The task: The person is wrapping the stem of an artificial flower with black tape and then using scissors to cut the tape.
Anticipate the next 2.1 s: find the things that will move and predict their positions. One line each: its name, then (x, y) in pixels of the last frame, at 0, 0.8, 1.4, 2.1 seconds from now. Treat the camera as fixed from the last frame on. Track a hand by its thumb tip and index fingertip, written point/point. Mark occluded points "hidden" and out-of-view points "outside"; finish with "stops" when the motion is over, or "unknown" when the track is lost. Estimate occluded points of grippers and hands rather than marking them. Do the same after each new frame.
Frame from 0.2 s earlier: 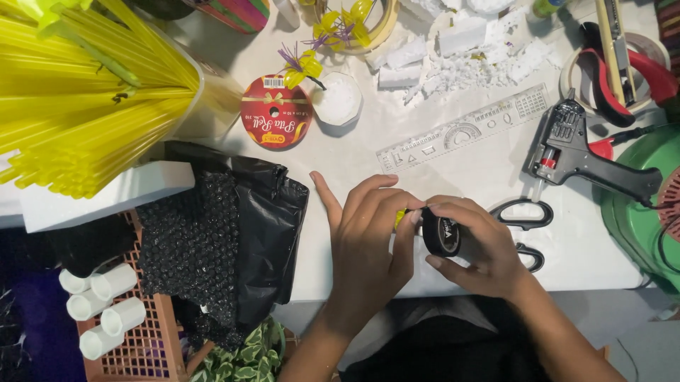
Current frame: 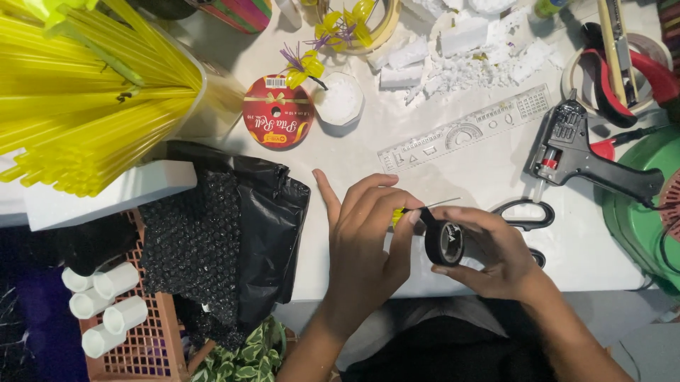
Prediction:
black tape roll: (444, 242) (463, 268) (484, 261) (482, 261)
yellow artificial flower with wire stem: (404, 213) (407, 223) (413, 234) (417, 239)
left hand: (410, 213)/(418, 216) (427, 220)/(423, 229) (434, 235)/(430, 242) (425, 245)/(426, 248)
right hand: (437, 273)/(453, 214) (483, 286)/(446, 258) (466, 295)/(454, 228) (462, 299)/(450, 227)

